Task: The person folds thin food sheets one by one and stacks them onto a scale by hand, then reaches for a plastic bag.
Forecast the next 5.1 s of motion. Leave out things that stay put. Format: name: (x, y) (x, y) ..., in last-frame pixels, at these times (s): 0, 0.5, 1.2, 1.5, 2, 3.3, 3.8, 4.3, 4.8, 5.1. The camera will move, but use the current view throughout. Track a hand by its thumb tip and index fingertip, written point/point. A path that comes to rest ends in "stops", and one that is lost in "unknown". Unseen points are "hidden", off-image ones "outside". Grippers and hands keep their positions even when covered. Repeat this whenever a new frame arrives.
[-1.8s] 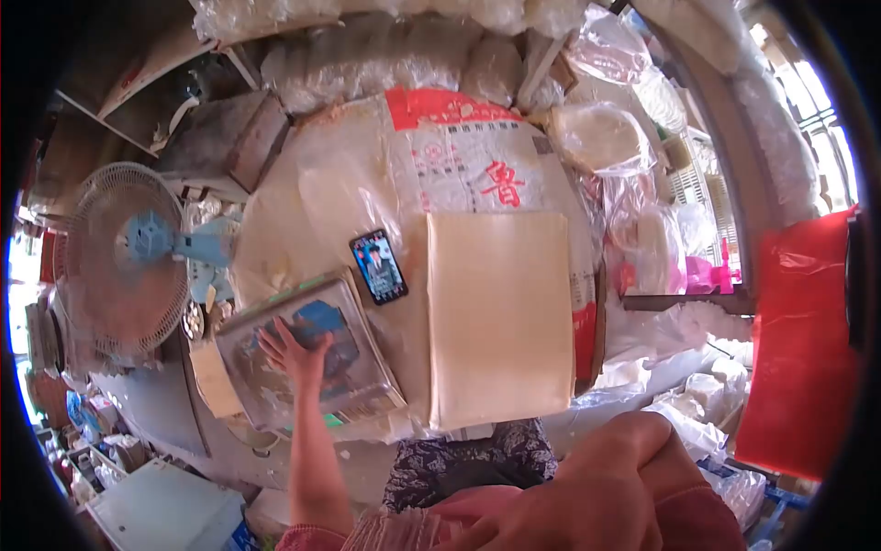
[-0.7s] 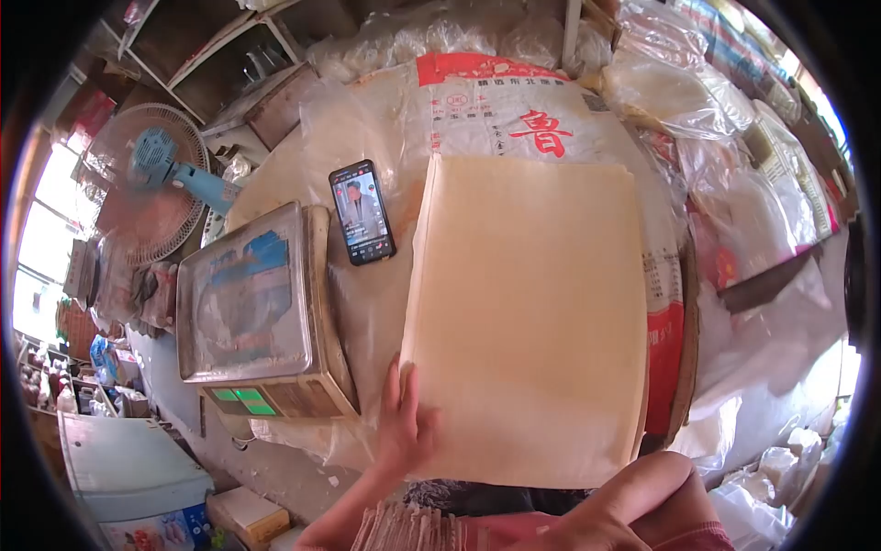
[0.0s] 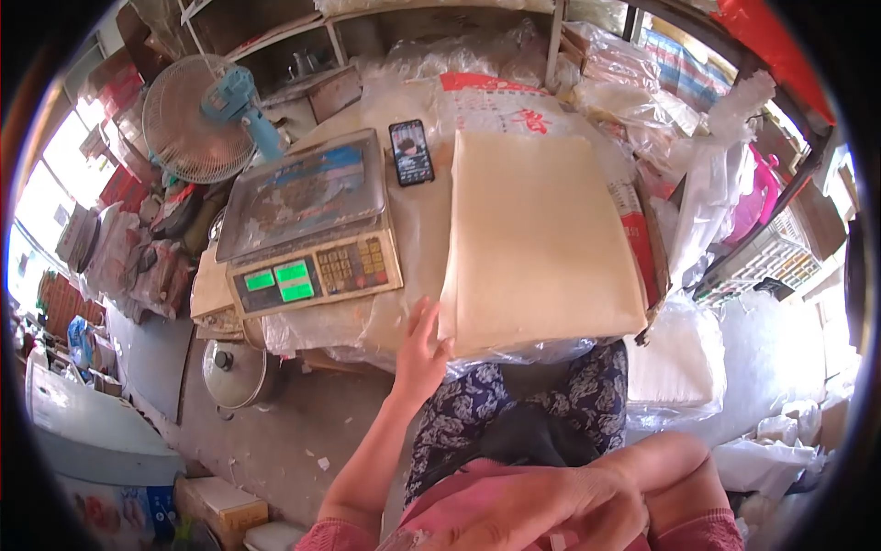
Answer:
thin pale yellow food sheet: (537, 234) (537, 234) (539, 236) (539, 231) (539, 218) (540, 268) (540, 260) (536, 261) (517, 262) (528, 261)
left hand: (448, 339)/(435, 302) (446, 323)/(437, 296) (478, 317)/(440, 269) (476, 315)/(443, 270) (537, 285)/(510, 240) (465, 358)/(485, 343) (509, 301)/(500, 260) (492, 316)/(496, 288) (449, 268)/(418, 234) (482, 298)/(466, 273)
right hand: outside (493, 435)/(440, 385) (524, 324)/(530, 298) (517, 280)/(527, 283) (577, 269)/(581, 255) (671, 371)/(661, 359) (616, 258)/(621, 245) (583, 298)/(580, 271) (582, 300)/(565, 274) (590, 305)/(586, 292)

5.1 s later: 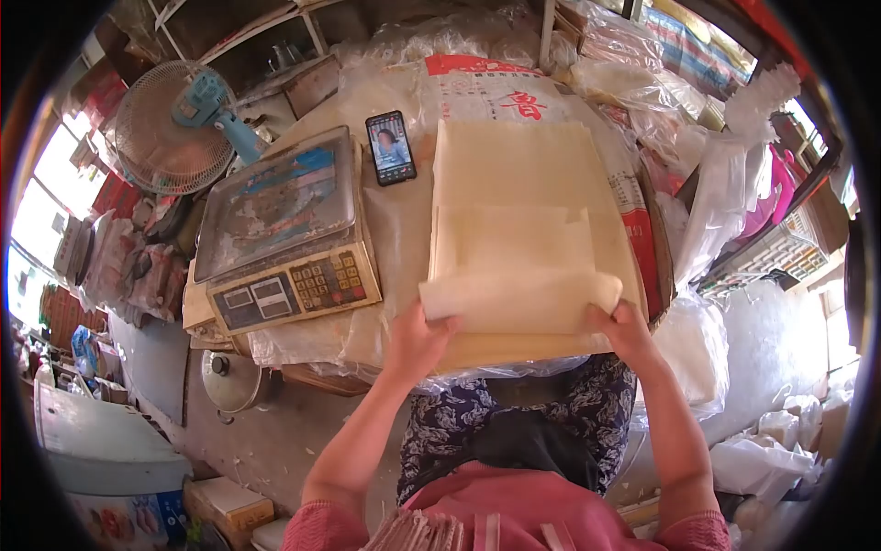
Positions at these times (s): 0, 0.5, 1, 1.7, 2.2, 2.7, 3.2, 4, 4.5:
thin pale yellow food sheet: (518, 269) (514, 265) (536, 264) (347, 209) (265, 218) stops
thin pale yellow food sheet: hidden hidden hidden (530, 235) (530, 235) (530, 235) (530, 235) (525, 218) (584, 53)
left hand: (464, 318)/(447, 289) (468, 315)/(467, 277) (509, 266)/(488, 229) (356, 280)/(303, 230) (299, 280)/(247, 253) (339, 316)/(305, 286) (429, 323)/(417, 328) (477, 303)/(476, 291) (529, 358)/(526, 301)
right hand: (585, 321)/(581, 306) (574, 328)/(574, 271) (584, 258)/(599, 222) (576, 421)/(566, 384) unknown

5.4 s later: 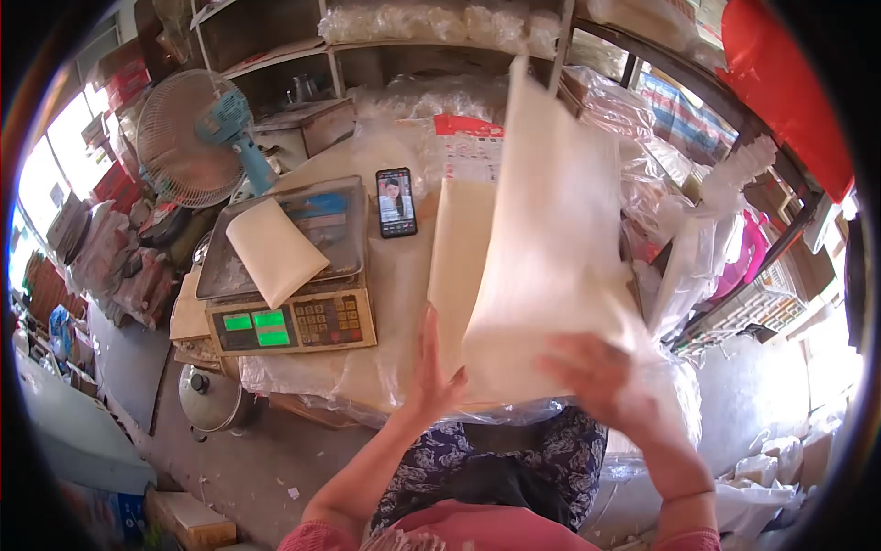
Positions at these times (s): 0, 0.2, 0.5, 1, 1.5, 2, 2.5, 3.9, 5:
thin pale yellow food sheet: (557, 255) (535, 310) (524, 321) (516, 307) (509, 301) (490, 329) (502, 316) (530, 327) (293, 238)
left hand: (471, 365)/(452, 318) (462, 377)/(471, 358) (419, 355)/(418, 352) (484, 361)/(472, 321) (438, 352)/(443, 328) (433, 359)/(405, 311) (481, 373)/(467, 324) (503, 359)/(494, 328) (278, 251)/(276, 236)
right hand: (576, 379)/(551, 362) (570, 410)/(553, 396) (642, 381)/(640, 358) (585, 308)/(595, 289) (540, 343)/(541, 313) (542, 394)/(536, 374) (550, 346)/(572, 300) (540, 340)/(549, 313) (522, 384)/(515, 374)

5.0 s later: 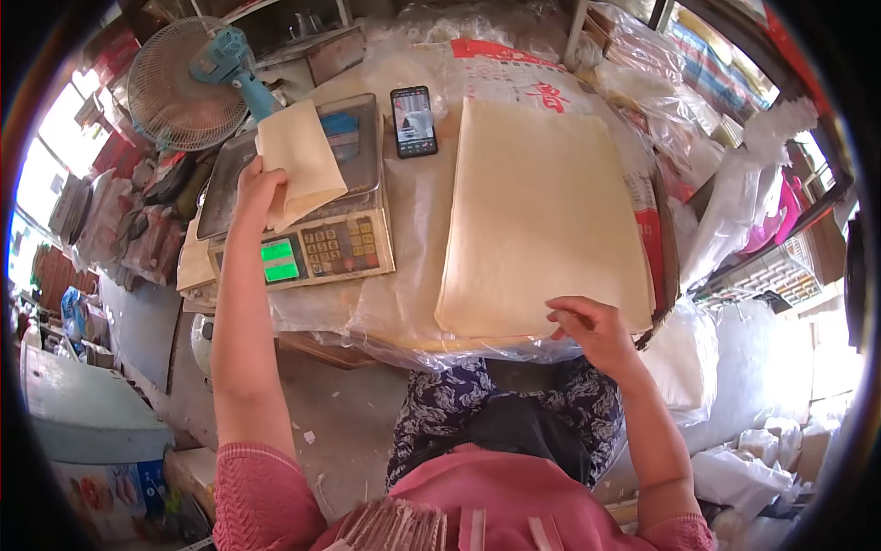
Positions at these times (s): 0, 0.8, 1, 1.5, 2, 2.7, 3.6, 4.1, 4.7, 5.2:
thin pale yellow food sheet: (542, 218) (542, 218) (542, 218) (540, 210) (542, 206) (594, 151) (536, 222) (568, 239) (555, 238) (565, 235)
left hand: (283, 177)/(281, 162) (419, 287)/(420, 246) (425, 300)/(433, 275) (425, 317)/(436, 310) (497, 319)/(496, 291) (522, 320)/(512, 271) (479, 298)/(496, 279) (469, 261)/(459, 251) (501, 296)/(503, 267) (456, 255)/(416, 211)
right hand: (558, 318)/(550, 306) (501, 331)/(495, 329) (499, 314)/(497, 312) (489, 320)/(493, 315) (527, 276)/(533, 262) (637, 132)/(641, 122) (617, 327)/(602, 303) (648, 282)/(648, 263) (598, 276)/(600, 246) (581, 296)/(565, 260)

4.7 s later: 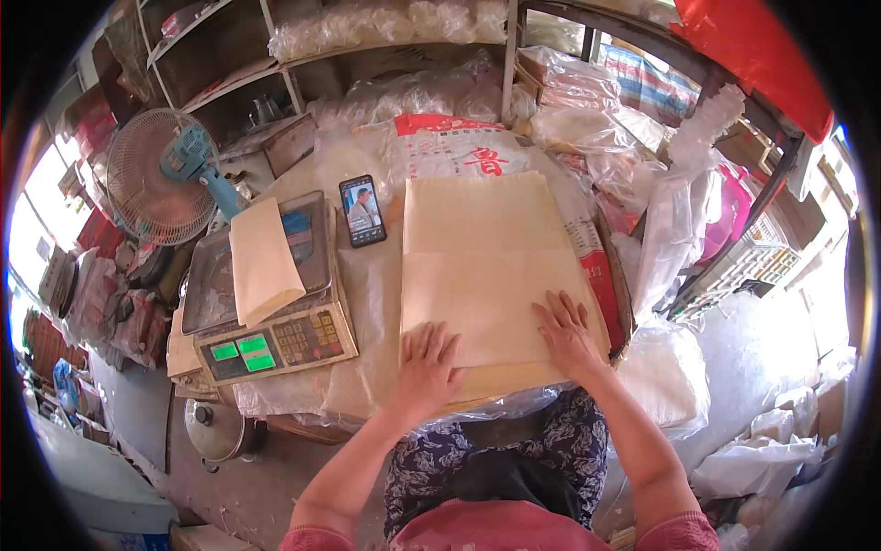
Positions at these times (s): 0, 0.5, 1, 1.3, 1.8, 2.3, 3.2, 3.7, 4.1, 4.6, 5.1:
thin pale yellow food sheet: (493, 306) (472, 315) (478, 309) (483, 306) (491, 311) (446, 324) (261, 258) stops
thin pale yellow food sheet: hidden hidden hidden hidden hidden hidden (480, 287) (480, 287) (482, 285) (545, 125) (491, 289)
left hand: (455, 365)/(452, 339) (404, 337)/(362, 303) (434, 347)/(416, 309) (447, 362)/(440, 323) (435, 305)/(420, 296) (444, 350)/(417, 313) (267, 301)/(238, 275) (394, 380)/(376, 353) (441, 384)/(448, 365) (470, 366)/(458, 329) (453, 364)/(441, 331)
right hand: (547, 329)/(544, 301) (511, 360)/(486, 333) (538, 334)/(545, 321) (521, 355)/(525, 303) (551, 302)/(563, 291) (501, 359)/(505, 331) (485, 379)/(478, 367) (450, 397)/(451, 390) (484, 357)/(479, 338) (592, 83)/(597, 80) (544, 372)/(522, 352)

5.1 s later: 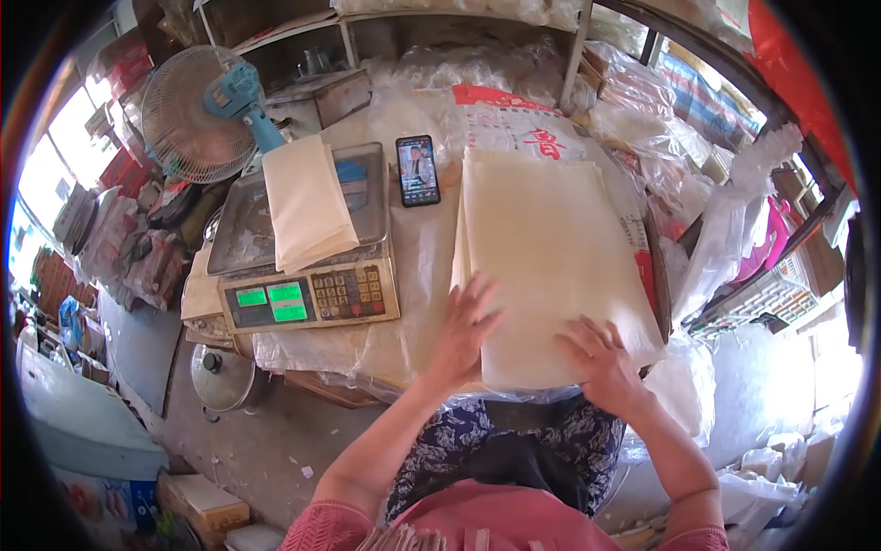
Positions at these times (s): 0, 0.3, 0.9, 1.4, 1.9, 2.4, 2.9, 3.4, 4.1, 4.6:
thin pale yellow food sheet: (551, 269) (559, 314) (545, 274) (559, 265) (537, 294) (535, 287) (543, 287) (549, 296) (305, 201) (314, 206)
left hand: (503, 339)/(497, 303) (467, 323)/(464, 312) (514, 330)/(503, 294) (500, 326)/(506, 301) (480, 345)/(466, 304) (479, 330)/(477, 295) (511, 285)/(502, 253) (524, 322)/(510, 293) (285, 214)/(278, 186) (388, 296)/(358, 263)
right hand: (591, 360)/(573, 336) (673, 355)/(673, 336) (618, 291)/(631, 260) (555, 323)/(544, 291) (592, 346)/(593, 333) (581, 353)/(584, 305) (595, 289)/(613, 268) (585, 309)/(598, 292) (529, 345)/(525, 326) (497, 367)/(488, 362)

